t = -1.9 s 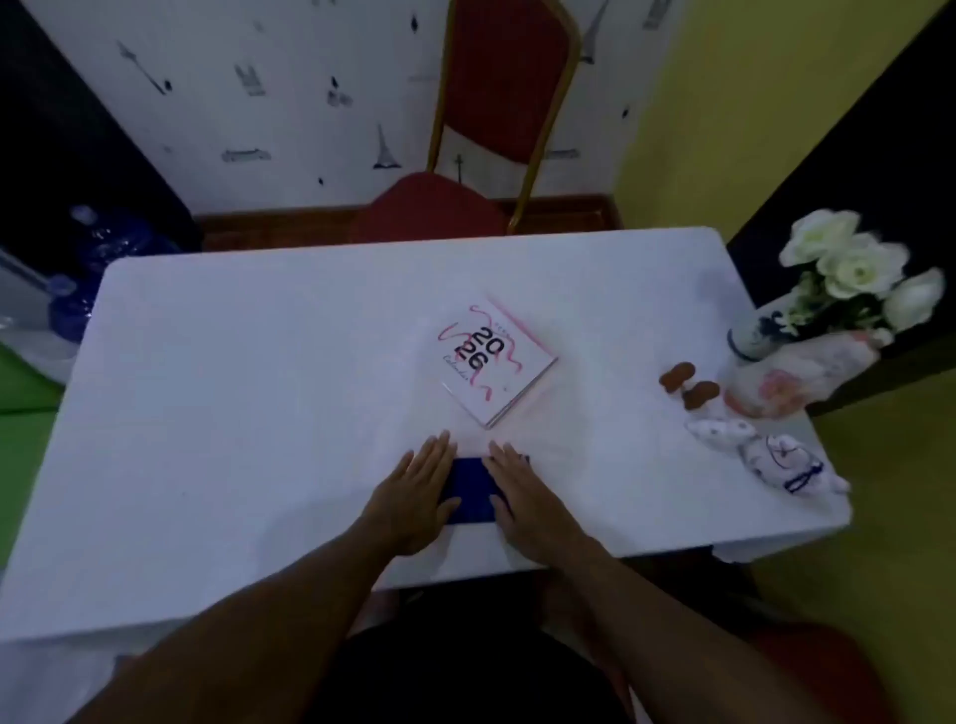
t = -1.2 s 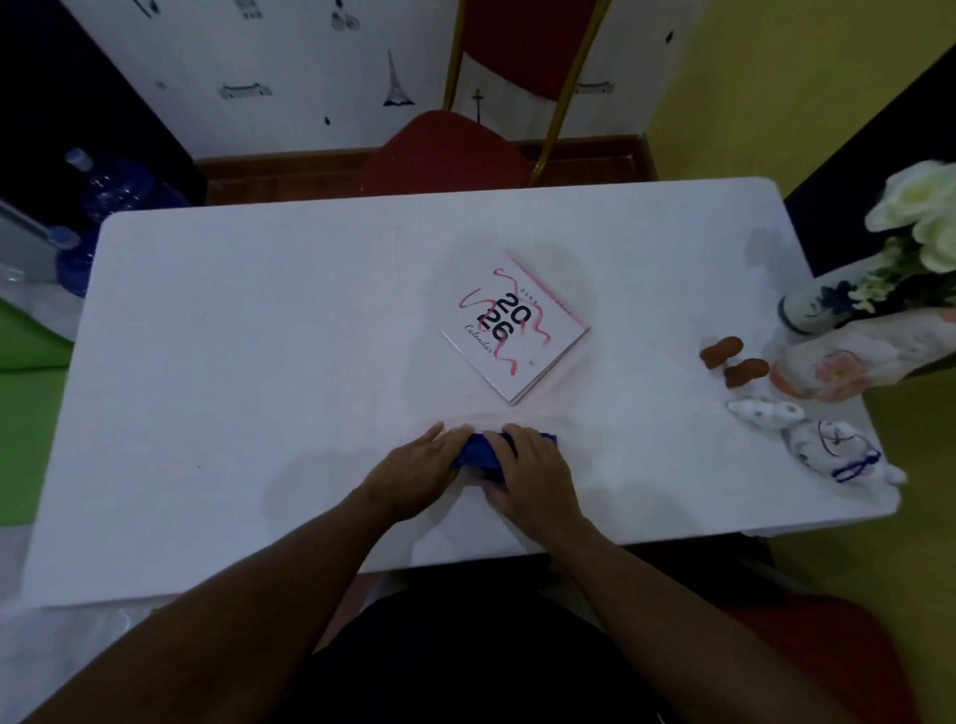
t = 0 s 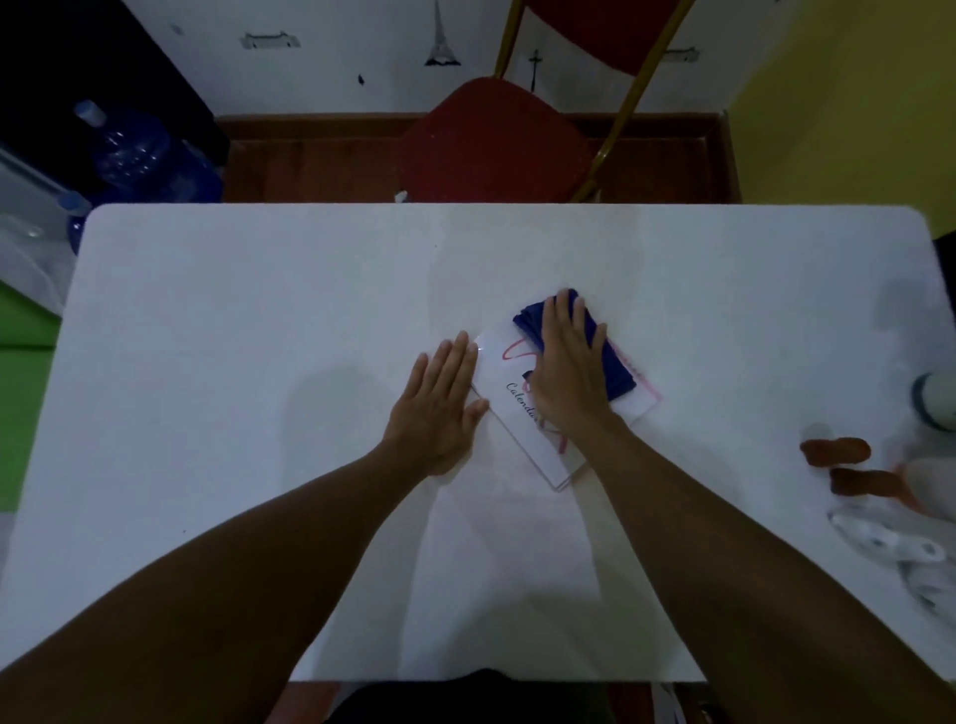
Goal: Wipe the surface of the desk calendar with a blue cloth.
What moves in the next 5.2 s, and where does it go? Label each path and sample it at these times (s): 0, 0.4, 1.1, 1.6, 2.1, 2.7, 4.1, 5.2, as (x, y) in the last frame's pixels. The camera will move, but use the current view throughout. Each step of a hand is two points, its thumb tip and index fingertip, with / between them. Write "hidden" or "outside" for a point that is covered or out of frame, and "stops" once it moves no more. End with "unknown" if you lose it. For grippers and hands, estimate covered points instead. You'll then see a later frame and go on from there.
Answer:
folded blue cloth: (578, 345) (546, 409) (571, 431) (584, 387) (614, 389) (597, 408) (553, 400) (576, 334)
right hand: (534, 359)/(547, 300) (527, 439)/(506, 390) (548, 458)/(528, 407) (554, 404)/(547, 353) (584, 397)/(578, 349) (580, 426)/(553, 380) (527, 432)/(518, 387) (553, 359)/(540, 318)

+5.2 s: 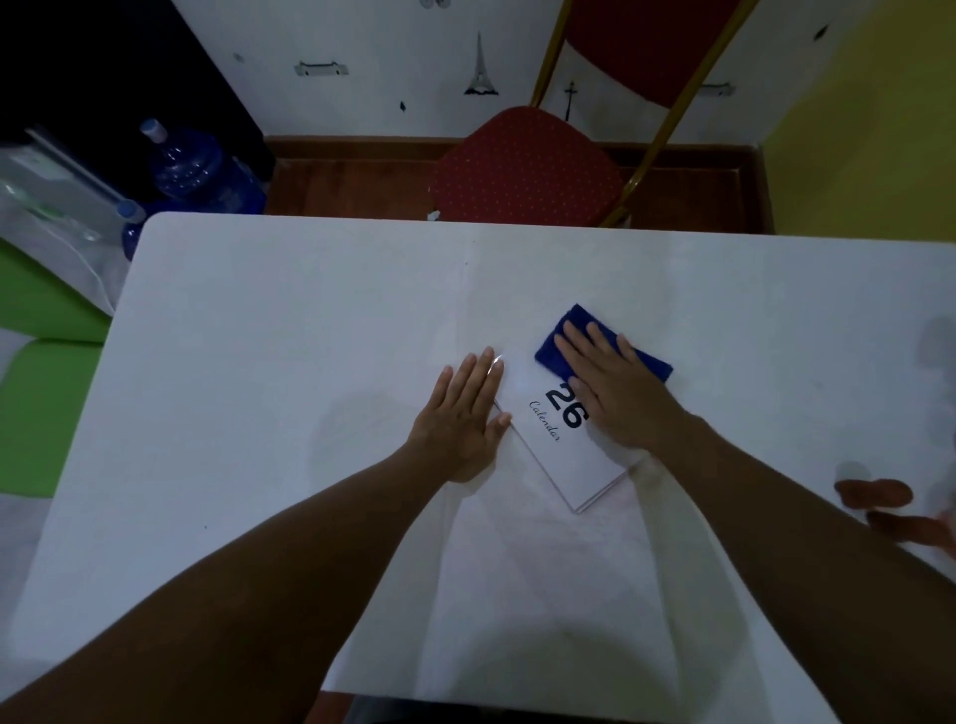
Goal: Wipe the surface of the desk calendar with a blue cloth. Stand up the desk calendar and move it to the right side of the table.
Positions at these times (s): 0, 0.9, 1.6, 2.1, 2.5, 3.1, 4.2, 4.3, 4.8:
folded blue cloth: (602, 355) (580, 359) (579, 495) (570, 517) (559, 601) stops
white 2026 desk calendar: (583, 403) (583, 403) (583, 403) (583, 403) (583, 403) (583, 403) (586, 405) (584, 409) (593, 371)
left hand: (503, 412)/(493, 360) (504, 412)/(494, 360) (553, 472)/(561, 422) (547, 493)/(542, 485) (518, 662)/(536, 589) (525, 603)/(539, 551) (520, 387)/(518, 357) (516, 394)/(510, 345) (505, 365)/(499, 369)
right hand: (577, 379)/(566, 338) (557, 381)/(548, 342) (601, 498)/(611, 460) (597, 511)/(602, 498) (592, 681)/(584, 629) (594, 623)/(584, 576) (629, 473)/(623, 463) (627, 469)/(636, 448) (664, 419)/(705, 375)

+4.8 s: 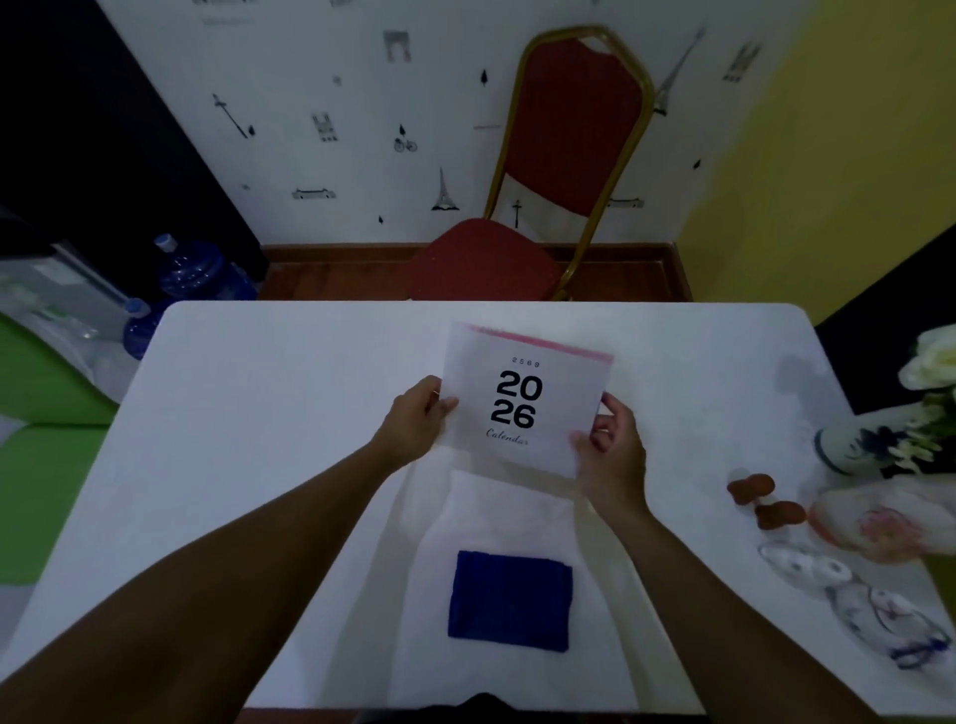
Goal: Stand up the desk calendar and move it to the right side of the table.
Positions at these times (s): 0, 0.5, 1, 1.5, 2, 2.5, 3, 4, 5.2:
white 2026 desk calendar: (523, 402) (523, 426) (527, 430) (527, 430) (527, 430) (527, 430) (534, 427) (754, 407) (766, 424)
left hand: (453, 396)/(450, 401) (451, 429)/(463, 413) (442, 446)/(458, 424) (441, 465)/(456, 423) (444, 467)/(455, 425) (434, 479)/(427, 425) (488, 457)/(477, 388) (711, 410)/(709, 349) (719, 427)/(711, 375)
right hand: (576, 433)/(602, 396) (590, 456)/(599, 414) (584, 497)/(581, 454) (588, 486)/(579, 452) (590, 485)/(589, 450) (584, 496)/(599, 450) (585, 469)/(605, 412) (810, 471)/(840, 426) (805, 506)/(843, 468)

